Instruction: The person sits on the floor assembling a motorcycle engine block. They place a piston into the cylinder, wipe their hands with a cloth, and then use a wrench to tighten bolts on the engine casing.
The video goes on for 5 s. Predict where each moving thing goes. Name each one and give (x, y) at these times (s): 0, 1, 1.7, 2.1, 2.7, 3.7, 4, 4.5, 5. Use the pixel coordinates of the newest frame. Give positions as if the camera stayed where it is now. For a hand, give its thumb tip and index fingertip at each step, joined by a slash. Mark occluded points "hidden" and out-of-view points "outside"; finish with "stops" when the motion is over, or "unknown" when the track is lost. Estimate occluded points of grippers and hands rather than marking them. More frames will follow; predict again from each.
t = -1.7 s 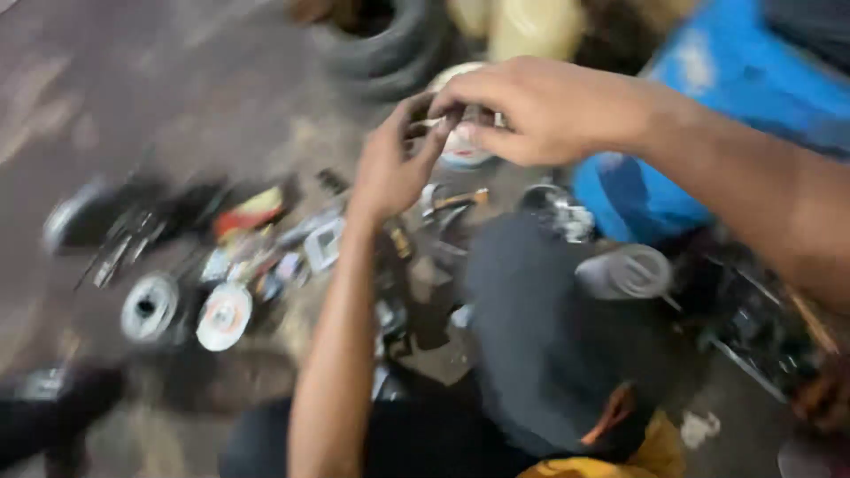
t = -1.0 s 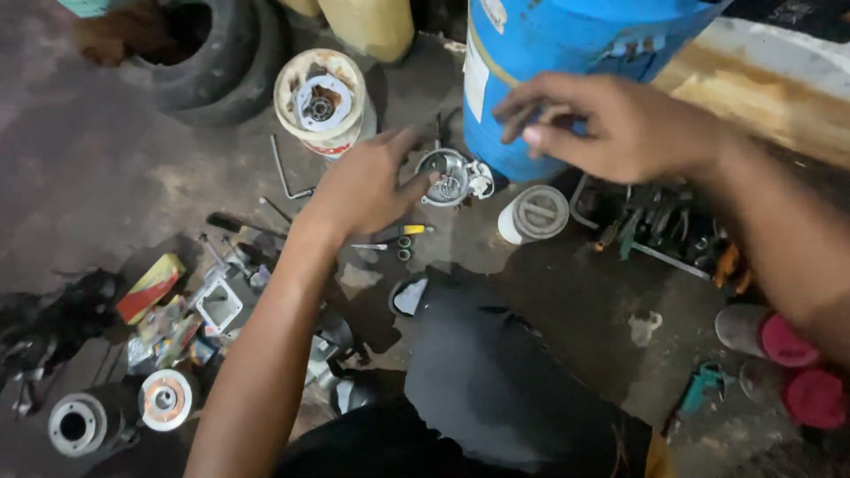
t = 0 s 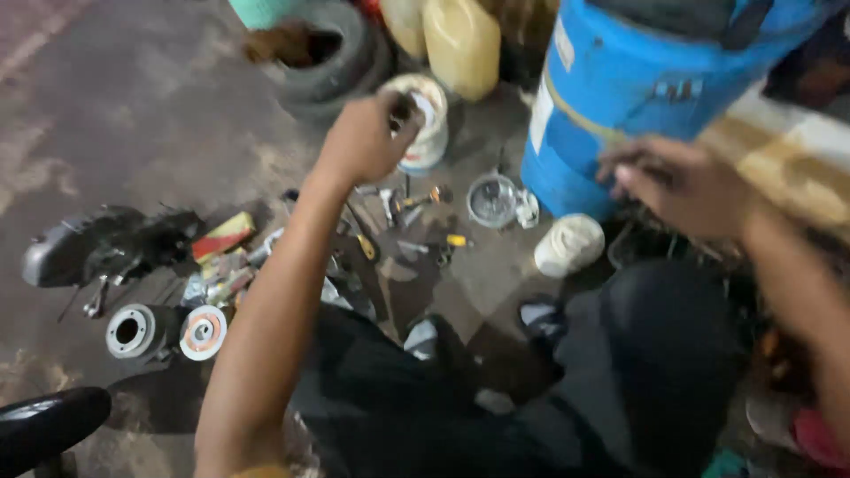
left hand: (415, 123)/(396, 111) (534, 230)/(525, 215) (548, 227)/(552, 201) outside outside (576, 172)/(561, 152) (496, 157)/(495, 166) (387, 122)/(385, 129) (402, 114)/(398, 127)
right hand: (630, 178)/(605, 163) (563, 244)/(581, 206) (595, 201)/(602, 171) outside outside (600, 163)/(607, 155) (549, 157)/(546, 146) (473, 102)/(480, 101) (477, 102)/(483, 103)

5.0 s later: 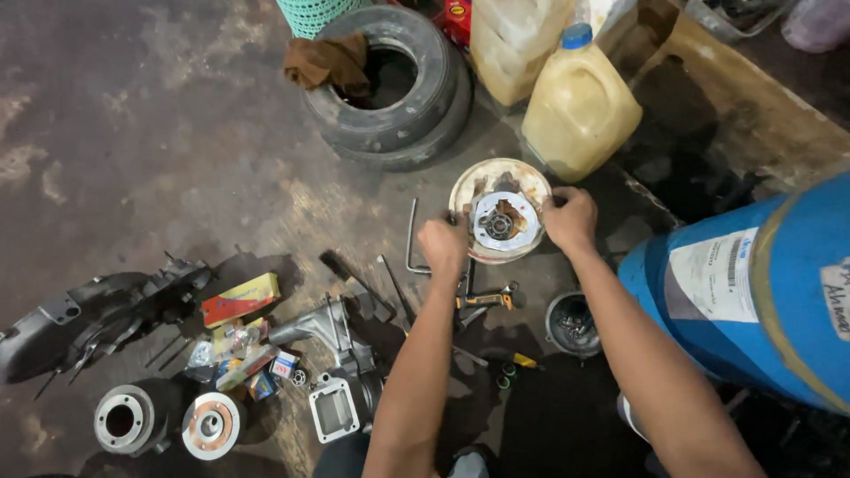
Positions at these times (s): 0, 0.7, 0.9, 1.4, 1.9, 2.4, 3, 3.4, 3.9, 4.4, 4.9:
stained bucket lid with gasket and bearing on it: (501, 208) (513, 168) (506, 171) (495, 166) (476, 170) (458, 170) (495, 206) (492, 215) (512, 188) stops
curved metal intake manifold with rubber sleeve: hidden hidden hidden hidden hidden (524, 216) (613, 226) (602, 252) (581, 297) (507, 339) (538, 353)
left hand: (463, 214)/(453, 222) (456, 174)/(447, 174) (447, 176)/(435, 173) (436, 171)/(426, 168) (417, 181)/(409, 177) (400, 186)/(392, 184) (445, 213)/(433, 212) (448, 223)/(436, 222) (456, 240)/(439, 245) (515, 327)/(504, 320) (544, 342)/(529, 332)
right hand: (549, 200)/(554, 197) (569, 158)/(579, 152) (563, 158)/(573, 155) (552, 231)/(556, 233) (509, 217)/(513, 212) (543, 218)/(539, 201) (618, 242)/(648, 220) (608, 265)/(635, 245) (592, 307)/(607, 281) (573, 322)/(572, 309) (583, 380)/(579, 359)

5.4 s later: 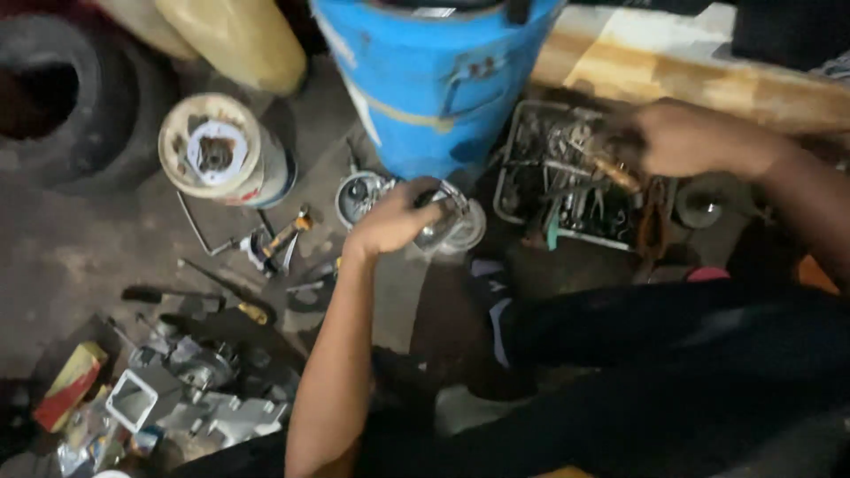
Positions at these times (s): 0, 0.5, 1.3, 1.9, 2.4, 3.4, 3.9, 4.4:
curved metal intake manifold with rubber sleeve: (445, 212) (503, 153) (448, 146) (461, 143) (456, 154) (132, 298) (106, 310) (58, 363)
round metal cover holding bolts: (363, 200) (363, 200) (363, 200) (363, 200) (363, 200) (363, 200) (363, 200) (330, 167)
small hex key: hidden hidden hidden hidden hidden hidden (324, 168) (306, 174)
left hand: (447, 205)/(443, 199) (527, 136)/(499, 133) (458, 139)/(441, 137) (473, 131)/(457, 132) (469, 150)/(445, 148) (115, 294)/(124, 285) (83, 307)/(105, 305) (31, 368)/(52, 359)
right hand: (631, 150)/(605, 151) (569, 156)/(573, 163) (506, 196)/(509, 194) (501, 181)/(509, 182) (547, 144)/(552, 156) (325, 169)/(327, 160) (333, 178)/(347, 174) (316, 187)/(325, 180)

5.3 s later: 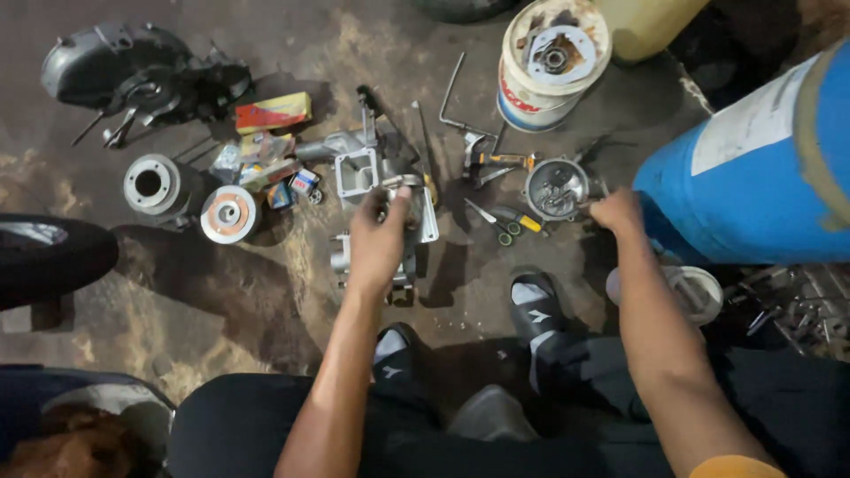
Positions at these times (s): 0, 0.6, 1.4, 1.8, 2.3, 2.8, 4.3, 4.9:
curved metal intake manifold with rubber sleeve: (409, 199) (418, 194) (259, 198) (267, 206) (281, 205) (293, 209) stops
round metal cover holding bolts: (556, 190) (556, 190) (499, 204) (458, 209) (456, 210) (448, 211) stops
small hex key: (588, 203) (615, 184) hidden hidden (482, 188) hidden (441, 205) (439, 203)
left hand: (402, 191)/(391, 189) (419, 189)/(406, 189) (247, 195)/(251, 197) (262, 209)/(265, 205) (278, 204)/(277, 201) (285, 209)/(287, 204) (292, 215)/(291, 213) (290, 215)/(290, 213)
right hand: (599, 203)/(613, 198) (598, 199)/(615, 198) (529, 208)/(531, 202) (483, 211)/(487, 200) (481, 207)/(489, 197) (450, 208)/(465, 186) (451, 218)/(452, 207) (444, 215)/(445, 208)

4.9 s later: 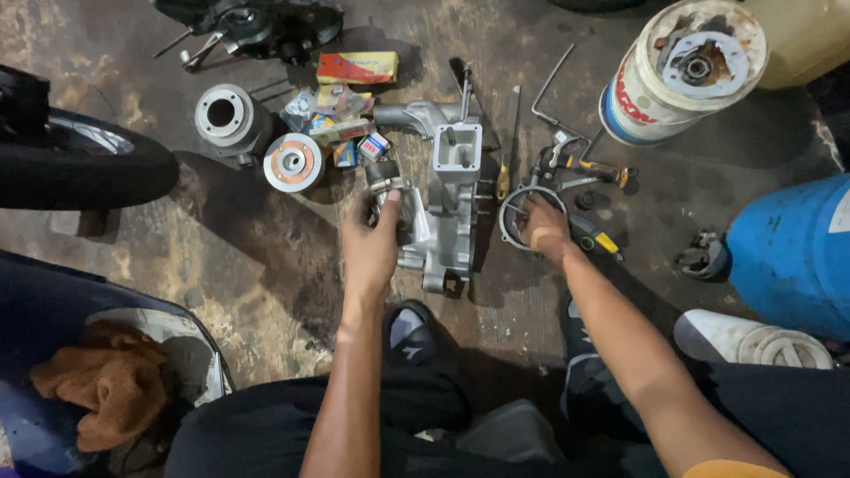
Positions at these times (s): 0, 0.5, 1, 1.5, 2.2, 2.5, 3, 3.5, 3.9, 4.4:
curved metal intake manifold with rubber sleeve: (396, 198) (399, 196) (395, 197) (412, 201) (413, 204) (409, 202) stops
small hex key: (517, 208) (539, 192) (528, 198) (545, 183) (513, 215) (507, 222) (509, 222) (514, 216) stops
right hand: (520, 222)/(521, 214) (536, 207)/(535, 192) (525, 214)/(524, 206) (538, 198)/(541, 190) (522, 223)/(520, 218) (516, 224)/(514, 221) (524, 234)/(520, 223) (514, 235)/(520, 211) (520, 234)/(519, 220) (519, 223)/(518, 212)

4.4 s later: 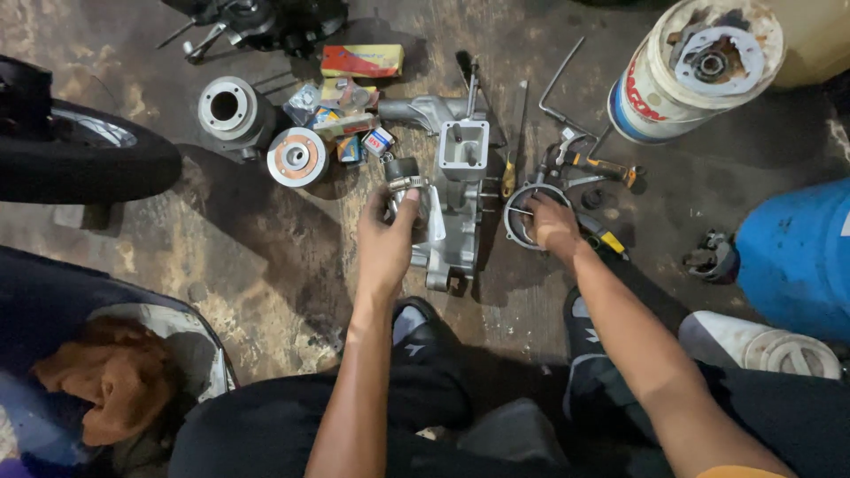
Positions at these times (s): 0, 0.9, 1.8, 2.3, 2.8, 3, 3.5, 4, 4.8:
curved metal intake manifold with rubber sleeve: (413, 194) (478, 125) (486, 131) stops
small hex key: (522, 211) (574, 91) (521, 155) (521, 162) (518, 167) (514, 163) (510, 162) (504, 167) (498, 165)
left hand: (411, 194)/(405, 189) (494, 122)/(466, 87) (497, 128)/(483, 105) (485, 193)/(449, 107) (480, 190)/(440, 107) stops
right hand: (526, 218)/(525, 207) (578, 124)/(581, 100) (512, 162)/(512, 146) (512, 174)/(510, 159) (508, 175)/(507, 160) (503, 175)/(501, 160) (503, 181)/(502, 165) stops

